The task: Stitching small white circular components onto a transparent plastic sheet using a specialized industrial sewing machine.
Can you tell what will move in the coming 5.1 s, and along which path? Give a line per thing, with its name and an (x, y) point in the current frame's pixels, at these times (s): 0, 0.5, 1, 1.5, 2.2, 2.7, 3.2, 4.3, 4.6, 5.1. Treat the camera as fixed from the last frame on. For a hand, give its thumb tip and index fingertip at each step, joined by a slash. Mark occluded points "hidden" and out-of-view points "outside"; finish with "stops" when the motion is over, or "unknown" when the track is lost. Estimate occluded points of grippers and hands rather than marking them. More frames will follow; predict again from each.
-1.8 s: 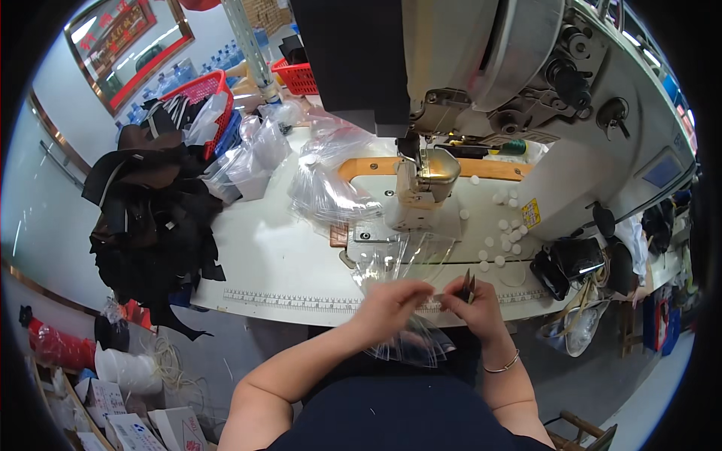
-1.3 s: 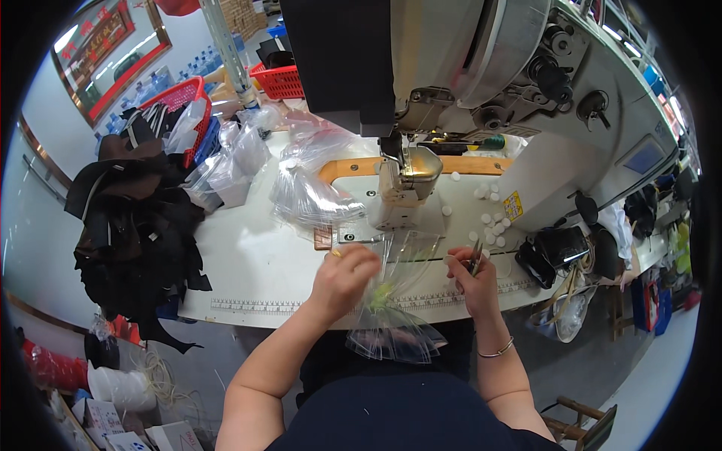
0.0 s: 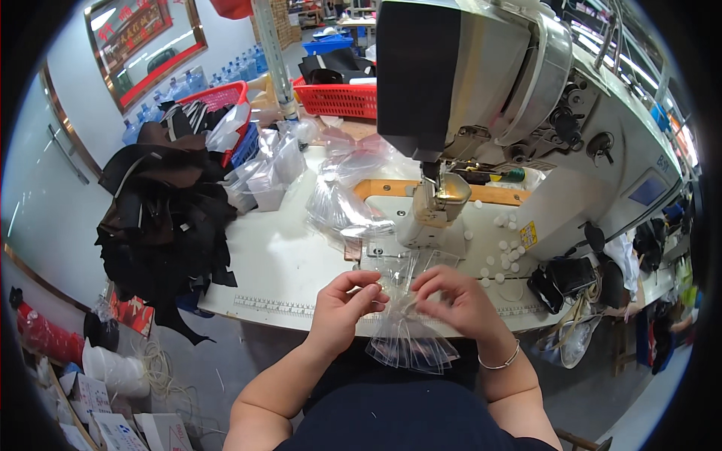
metal thread snips: (444, 299) (435, 282) (429, 284) (428, 292) (426, 292) (424, 293) (423, 295) hidden hidden (484, 219)
transparent plastic piece: (394, 282) (400, 285) (396, 286) (396, 289) (392, 286) (389, 287) (388, 287) (417, 224) (419, 216) (424, 217)
left hand: (373, 288)/(377, 278) (393, 301)/(394, 293) (393, 302)/(392, 294) (391, 301)/(388, 295) (388, 300)/(379, 292) (386, 298)/(376, 285) (387, 302)/(379, 288) (404, 213)/(402, 216) (415, 188)/(416, 185) (422, 192)/(424, 183)
right hand: (418, 305)/(422, 298) (413, 297)/(412, 298) (408, 296)/(405, 296) (410, 308)/(405, 297) (406, 307)/(401, 297) (406, 308)/(400, 299) (403, 309)/(400, 303) (472, 210)/(463, 197) (481, 200)/(471, 185) (492, 207)/(483, 191)

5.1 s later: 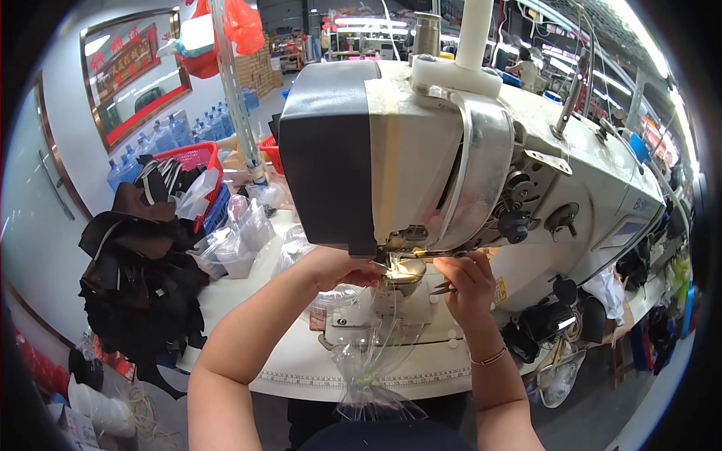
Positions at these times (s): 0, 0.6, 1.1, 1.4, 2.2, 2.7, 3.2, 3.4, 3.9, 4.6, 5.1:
metal thread snips: (444, 289) (445, 285) (449, 267) hidden hidden (460, 282) hidden hidden hidden (435, 289) (406, 315)
left hand: (381, 266)/(384, 255) (380, 264)/(385, 258) (377, 264)/(383, 271) (377, 268)/(380, 266) (379, 270)/(375, 276) (378, 271)/(378, 275) (383, 275)/(376, 276) (334, 249)/(303, 229) (386, 265)/(391, 270) (376, 266)/(383, 268) (379, 267)/(383, 269)
right hand: (453, 276)/(442, 263) (456, 272)/(445, 265) (448, 260)/(443, 252) (435, 246)/(434, 232) (440, 282)/(441, 288) (445, 259)/(454, 266) (465, 215)/(451, 213) (467, 208)/(446, 204) (433, 297)/(421, 283) (439, 272)/(422, 264) (387, 310)/(386, 317)

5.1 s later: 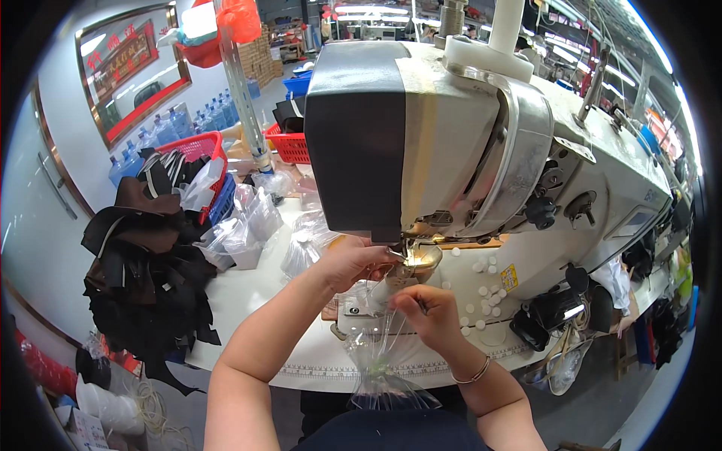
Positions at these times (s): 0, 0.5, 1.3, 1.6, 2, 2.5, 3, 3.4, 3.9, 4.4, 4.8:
metal thread snips: (421, 303) (449, 284) (464, 265) (455, 301) (452, 284) (450, 266) (459, 281) (465, 292) (472, 305) (333, 306) (395, 311)
transparent plastic piece: (398, 281) (403, 277) (395, 271) (397, 276) (399, 275) (405, 276) (404, 279) (407, 278) (322, 228) (318, 305) (324, 303)
small white disc: hidden hidden hidden hidden hidden hidden hidden hidden (332, 231) (320, 314) (320, 316)
left hand: (393, 254)/(395, 256) (394, 258)/(395, 263) (381, 251)/(379, 244) (396, 256)/(396, 234) (388, 258)/(391, 243) (392, 260)/(387, 259) (397, 261)/(391, 264) (397, 261)/(394, 257) (326, 239)/(322, 229) (312, 321)/(313, 301) (327, 318)/(322, 304)
right hand: (401, 298)/(400, 305) (428, 283)/(425, 294) (449, 243)/(454, 246) (428, 286)/(440, 270) (446, 276)/(435, 261) (445, 255)/(436, 244) (442, 235)/(436, 220) (442, 236)/(444, 224) (464, 313)/(465, 291) (345, 318)/(344, 298) (385, 314)/(388, 297)

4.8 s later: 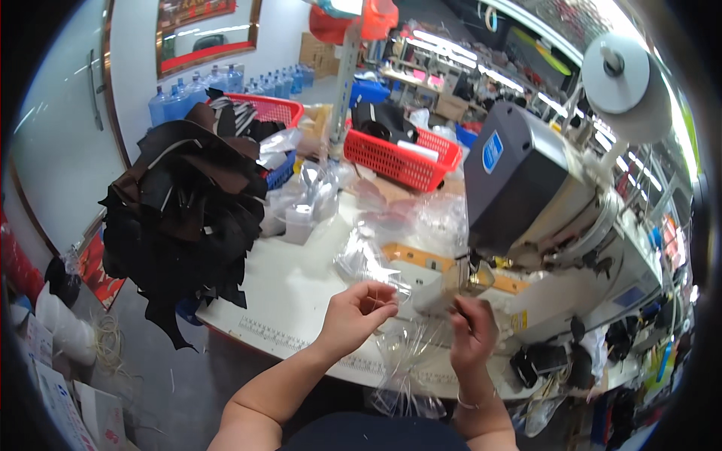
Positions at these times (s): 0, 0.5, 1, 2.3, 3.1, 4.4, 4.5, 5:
metal thread snips: (463, 313) (424, 316) (419, 315) (469, 369) (482, 332) stops
transparent plastic piece: (393, 295) (396, 296) (405, 304) (375, 254) hidden hidden hidden hidden
small white disc: (393, 304) (397, 305) (405, 313) hidden hidden hidden hidden hidden
left hand: (393, 308)/(392, 296) (386, 317)/(403, 320) (393, 326)/(412, 327) (370, 267)/(370, 245) (398, 336)/(400, 319) (459, 338)/(462, 322) (458, 338)/(461, 322) (455, 339)/(454, 331)
right hand: (455, 314)/(458, 302) (427, 334)/(440, 314) (426, 328)/(434, 314) (466, 371)/(475, 364) (486, 334)/(488, 330) (474, 329)/(470, 328) stops

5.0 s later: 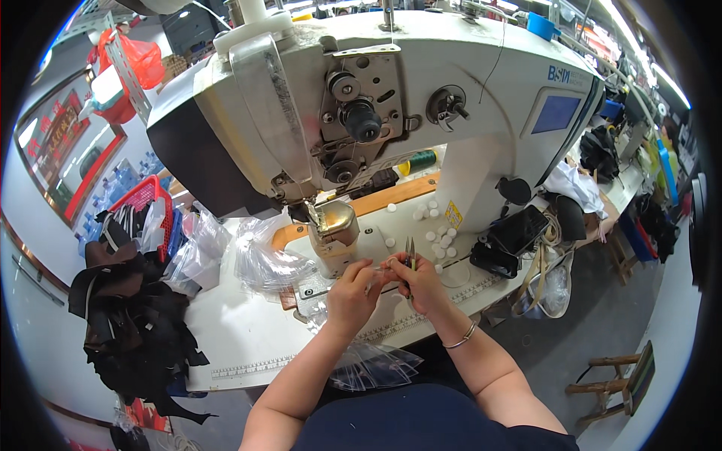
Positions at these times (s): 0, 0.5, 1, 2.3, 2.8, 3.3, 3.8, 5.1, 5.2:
metal thread snips: (411, 257) (408, 270) (400, 268) (360, 317) (340, 289) (354, 297) (349, 304) (353, 315) (353, 314)
small white disc: (381, 269) hidden hidden hidden hidden (327, 330) stops
left hand: (382, 281)/(374, 274) (380, 287)/(375, 278) (378, 288)/(379, 274) (311, 267)/(298, 241) (245, 324)/(230, 294) (312, 344)/(311, 324) (328, 333)/(323, 326) (318, 330)/(317, 325) (319, 330)/(316, 325)
right hand: (395, 260)/(392, 262) (394, 276)/(392, 271) (391, 277)/(389, 276) (333, 333)/(335, 320) (313, 305)/(318, 303) (336, 318)/(338, 312) (334, 326)/(335, 322) (338, 333)/(333, 324) (337, 332)/(332, 323)

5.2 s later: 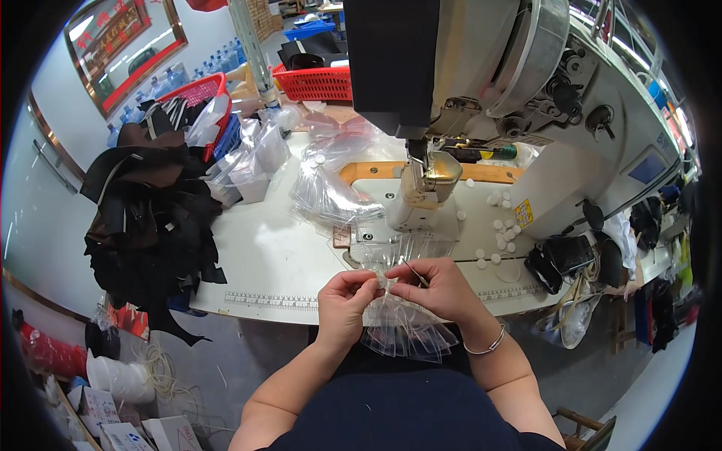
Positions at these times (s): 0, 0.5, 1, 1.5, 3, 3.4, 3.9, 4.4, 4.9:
metal thread snips: (417, 275) (416, 274) (413, 267) (416, 265) (462, 182) (476, 187) (482, 194) (481, 190) hidden
transparent plastic piece: (379, 268) (376, 265) (378, 260) (380, 265) (405, 193) (419, 194) stops
small white disc: (384, 283) (382, 281) (381, 277) (384, 280) (404, 181) hidden hidden hidden hidden
left hand: (372, 281)/(370, 275) (371, 279)/(361, 266) (374, 282)/(366, 266) (376, 282)/(366, 266) (398, 179)/(395, 184) (408, 173)/(410, 168) (415, 174)/(422, 153) (410, 169)/(414, 157) (411, 174)/(410, 174)
right hand: (395, 289)/(391, 278) (393, 287)/(390, 278) (390, 282)/(390, 280) (394, 287)/(392, 280) (473, 176)/(464, 167) (482, 179)/(479, 170) (491, 184)/(483, 170) (490, 182)/(482, 171) (472, 161)/(472, 150)

